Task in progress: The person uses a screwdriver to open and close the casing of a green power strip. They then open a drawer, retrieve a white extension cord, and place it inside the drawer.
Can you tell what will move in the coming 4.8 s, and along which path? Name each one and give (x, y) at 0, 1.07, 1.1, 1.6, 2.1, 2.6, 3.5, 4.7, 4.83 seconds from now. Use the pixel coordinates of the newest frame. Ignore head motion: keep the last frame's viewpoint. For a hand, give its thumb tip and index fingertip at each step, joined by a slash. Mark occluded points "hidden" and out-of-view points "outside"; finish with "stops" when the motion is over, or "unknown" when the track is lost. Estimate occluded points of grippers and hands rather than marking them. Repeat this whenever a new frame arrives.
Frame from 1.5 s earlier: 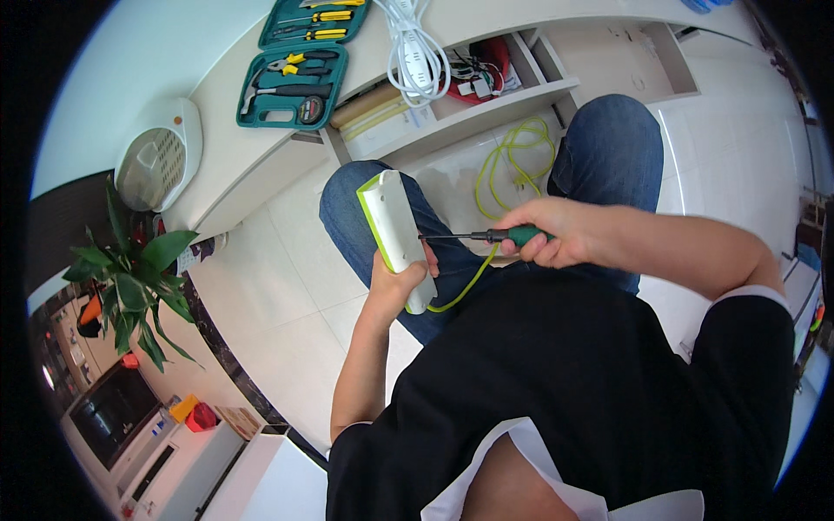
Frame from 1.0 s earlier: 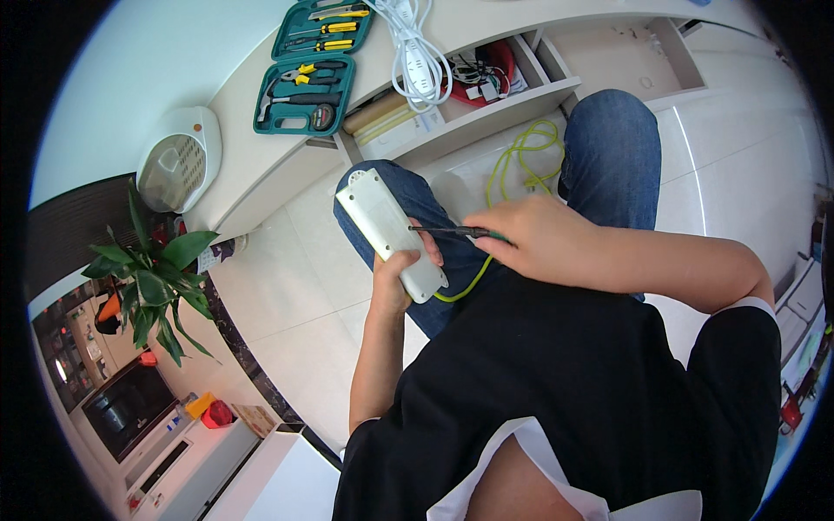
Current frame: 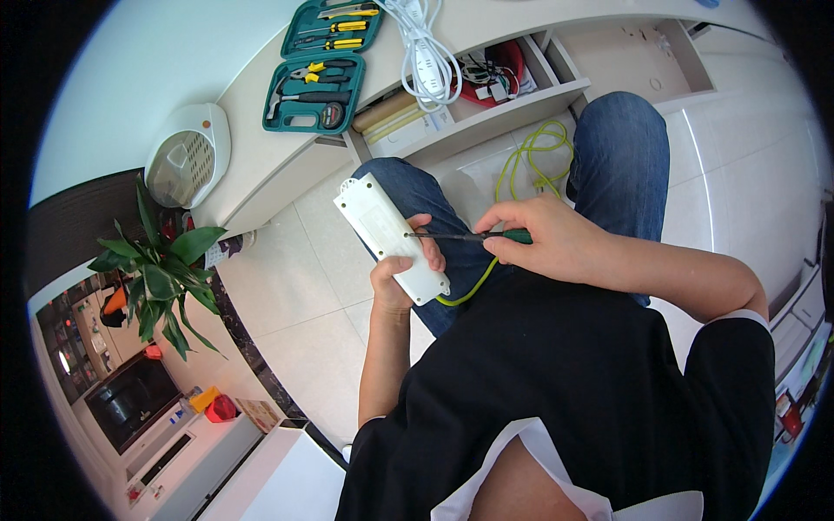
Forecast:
green and white power strip: (391, 238) (397, 229) (395, 229) (396, 231) (402, 227) (414, 207) (443, 164) (442, 175) (443, 174)
green-handled screwdriver: (489, 236) (511, 229) (511, 226) (490, 233) (495, 224) (506, 209) (519, 188) (511, 146) (512, 146)
left hand: (404, 265)/(426, 216) (403, 248)/(427, 209) (404, 248)/(428, 206) (406, 243)/(436, 206) (371, 224)/(428, 193) unknown
right hand: (493, 247)/(489, 233) (506, 241)/(493, 229) (509, 239)/(496, 227) (503, 242)/(488, 232) (505, 229)/(492, 227) (501, 241)/(501, 219) (512, 214)/(498, 196) (494, 192)/(498, 161) (495, 194)/(498, 162)

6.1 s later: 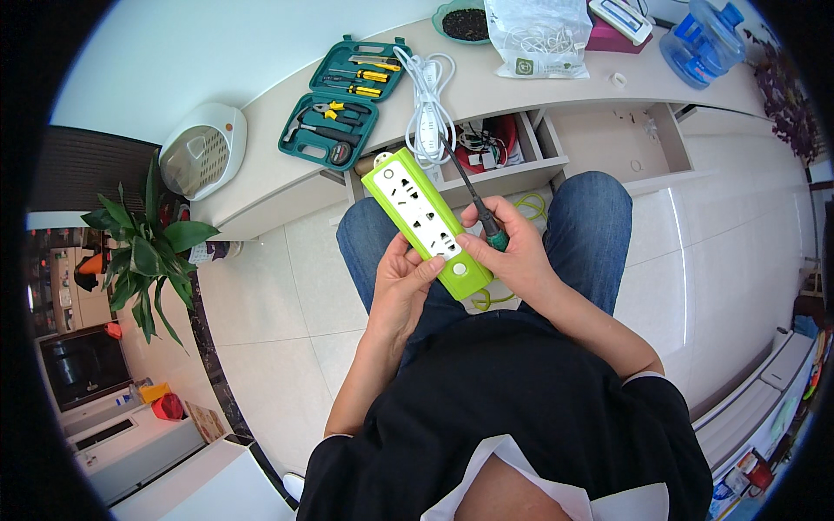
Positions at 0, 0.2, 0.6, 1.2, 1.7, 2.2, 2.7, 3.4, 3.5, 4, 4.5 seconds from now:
green and white power strip: (426, 223) (426, 223) (426, 223) (424, 222) (423, 221) (434, 220) (512, 205) (493, 210) (491, 211) (484, 216) (476, 213)
green-handled screwdriver: (481, 208) (481, 208) (480, 208) (478, 209) (478, 210) (481, 215) (517, 236) (516, 229) (514, 227) (509, 229) (508, 241)
left hand: (440, 258)/(429, 222) (440, 258)/(429, 221) (441, 257)/(429, 222) (439, 257)/(428, 225) (442, 257)/(427, 230) (448, 259)/(430, 238) (486, 254)/(474, 213) (489, 263)/(476, 229) (489, 264)/(480, 236) (485, 269)/(482, 243) (480, 257)/(484, 244)
right hand: (462, 240)/(469, 219) (462, 240)/(469, 220) (461, 240)/(469, 221) (459, 238)/(467, 221) (462, 240)/(466, 222) (465, 246)/(469, 223) (483, 250)/(493, 203) (488, 235)/(487, 210) (487, 233)/(483, 213) (481, 237)/(478, 223) (475, 223)/(477, 228)

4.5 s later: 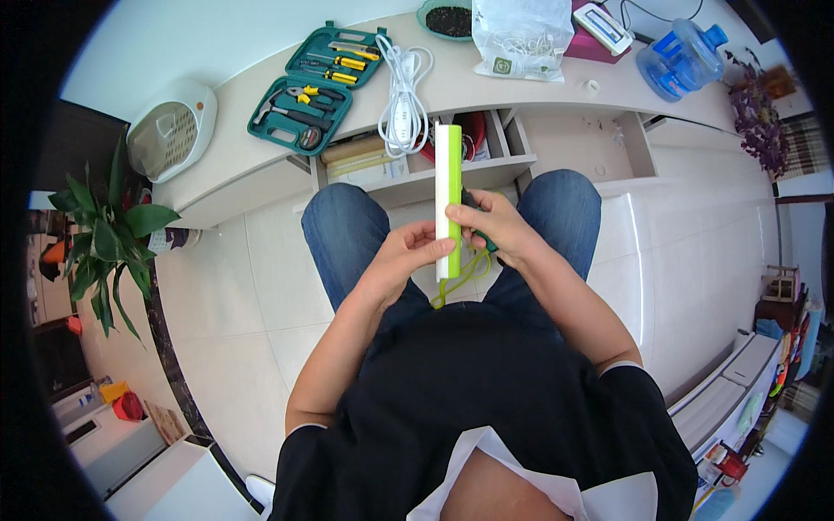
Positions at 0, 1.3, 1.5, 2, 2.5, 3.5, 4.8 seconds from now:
green and white power strip: (448, 201) (403, 177) (402, 178) (388, 161) (372, 168) (360, 177) (356, 181)
green-handled screwdriver: (480, 229) (457, 207) (448, 210) (440, 216) (449, 225) (442, 230) (438, 236)
left hand: (452, 244)/(454, 233) (384, 179)/(414, 183) (383, 178)/(416, 183) (366, 183)/(403, 169) (349, 186)/(402, 176) (332, 190)/(394, 180) (331, 194)/(395, 186)
right hand: (449, 210)/(448, 216) (423, 237)/(439, 203) (421, 240)/(437, 203) (421, 248)/(429, 202) (451, 240)/(441, 213) (447, 247)/(438, 226) (438, 253)/(434, 235)

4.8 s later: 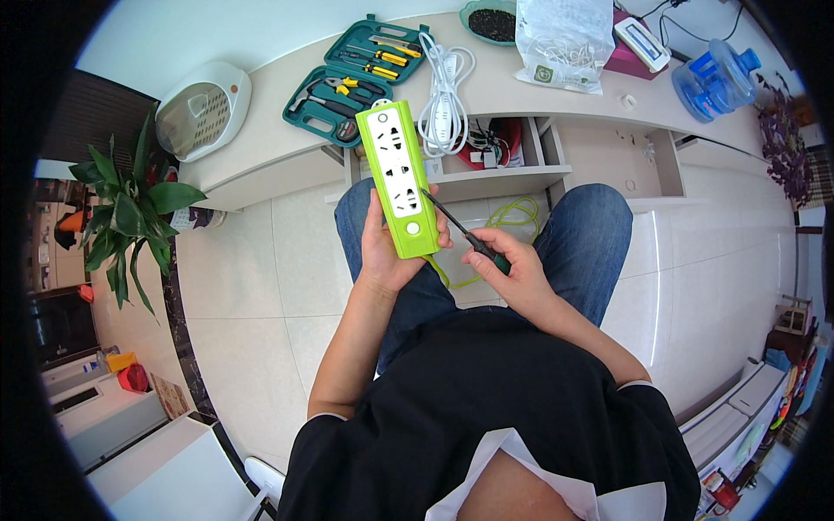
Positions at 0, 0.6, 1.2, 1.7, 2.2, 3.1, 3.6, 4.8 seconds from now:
green and white power strip: (397, 178) (396, 179) (373, 180) (392, 177) (383, 172) (380, 121) (381, 122) (419, 98)
green-handled screwdriver: (474, 241) (472, 240) (506, 224) (485, 223) (428, 223) (408, 176) (409, 178) (447, 145)
small clear plastic scrap: (631, 185) (631, 185) (631, 185) (631, 185) (631, 185) (627, 186) hidden (633, 215)
left hand: (371, 189)/(436, 187) (371, 190)/(433, 185) (356, 195)/(404, 180) (368, 187)/(420, 183) (363, 180)/(411, 181) (369, 128)/(404, 133) (367, 127)/(402, 138) (399, 102)/(444, 111)
right hand: (474, 258)/(471, 239) (473, 257)/(469, 238) (516, 215)/(494, 216) (490, 210)/(472, 206) (453, 196)/(456, 173) (611, 193)/(613, 199) (548, 159)/(548, 149) (639, 216)/(638, 213)

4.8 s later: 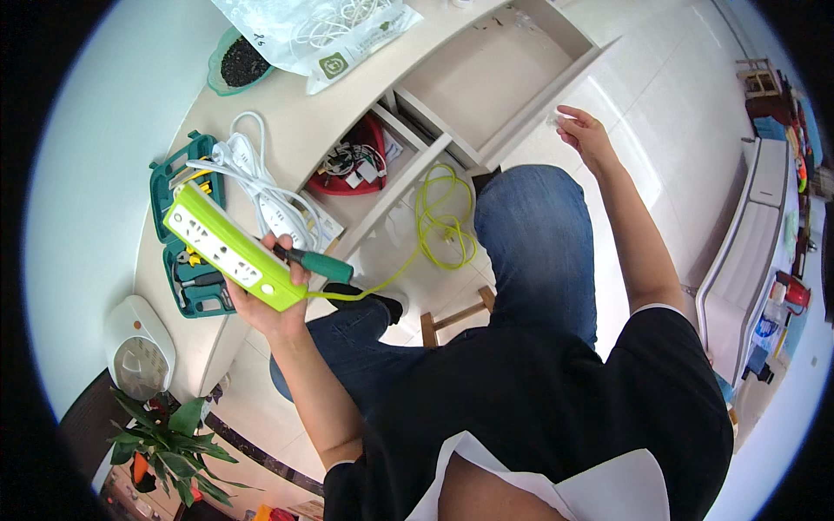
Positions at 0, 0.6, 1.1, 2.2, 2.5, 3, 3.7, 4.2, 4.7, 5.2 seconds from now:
green and white power strip: (235, 247) (250, 215) hidden (332, 205) (327, 209) (338, 211) (365, 180) (374, 170) (370, 210) (349, 225)
green-handled screwdriver: (300, 258) (299, 228) hidden (383, 226) (382, 232) (389, 235) (408, 208) (413, 203) (415, 234) (418, 258)
small clear plastic scrap: (554, 121) (626, 229) (632, 299) (712, 310) (704, 311) hidden hidden hidden hidden (663, 256)
left hand: (226, 270)/(266, 232) (229, 244)/(251, 218) (261, 212)/(290, 186) (319, 228)/(363, 193) (316, 233)/(360, 196) (327, 234)/(371, 200) (339, 201)/(383, 181) (343, 185)/(391, 175) (341, 230)/(395, 204) (324, 247)/(388, 220)
right hand: (561, 117)/(557, 111) (618, 228)/(615, 225) (626, 297)/(625, 297) (709, 300)/(695, 306) (706, 291)/(690, 299) (611, 302)/(606, 300) (578, 277)/(577, 276) (616, 276)/(606, 261) (612, 281)/(605, 271) (665, 240)/(640, 243)

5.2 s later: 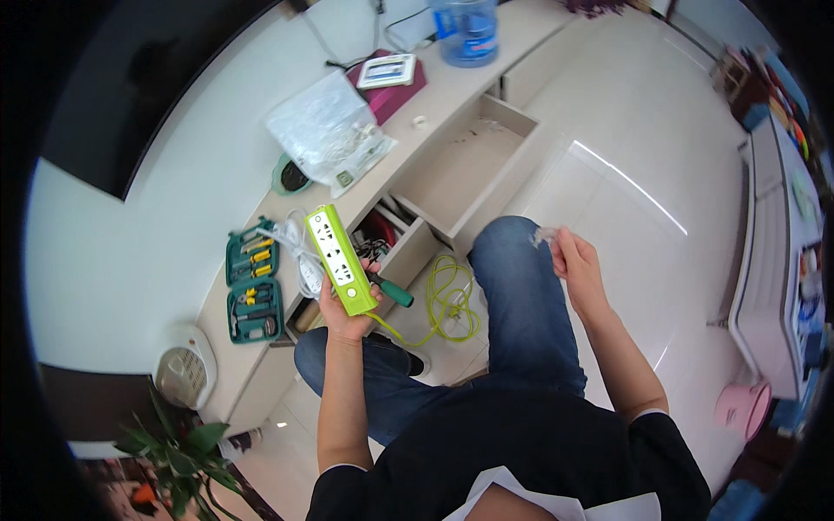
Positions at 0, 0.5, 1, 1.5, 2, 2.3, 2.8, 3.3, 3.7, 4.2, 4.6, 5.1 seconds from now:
green and white power strip: (340, 259) (298, 267) (296, 281) (298, 277) (302, 276) (304, 276) (308, 277) (311, 278) (313, 277) (314, 285) stops
green-handled screwdriver: (384, 285) (341, 278) (338, 285) (339, 281) (342, 280) (344, 282) (348, 284) (352, 287) (353, 287) (355, 296) (356, 294) (359, 300)
white plastic bag of cables: (331, 133) (331, 133) (331, 133) (334, 133) (333, 134) (326, 131) (378, 180) (406, 182) (452, 169) (442, 189) (440, 201) (447, 203)
small clear plastic scrap: (542, 236) (400, 221) (321, 217) stops
left hand: (326, 271)/(363, 258) (289, 280)/(311, 258) (286, 297)/(305, 272) (290, 291)/(313, 270) (293, 288)/(317, 269) (293, 290)/(315, 268) (297, 288)/(323, 271) (300, 290)/(321, 273) (300, 287)/(326, 272) (305, 295)/(323, 279) (306, 292)/(328, 277) (310, 298)/(331, 283)
right hand: (563, 232)/(546, 244) (350, 212)/(355, 205) (346, 212)/(340, 200) (365, 112)/(382, 89) (351, 105)/(372, 94) (351, 116)/(360, 113) (393, 172)/(409, 145) (423, 166)/(431, 162) (469, 164)/(485, 162) (482, 152)/(483, 150) (447, 229)/(453, 230) (443, 228)/(441, 228)

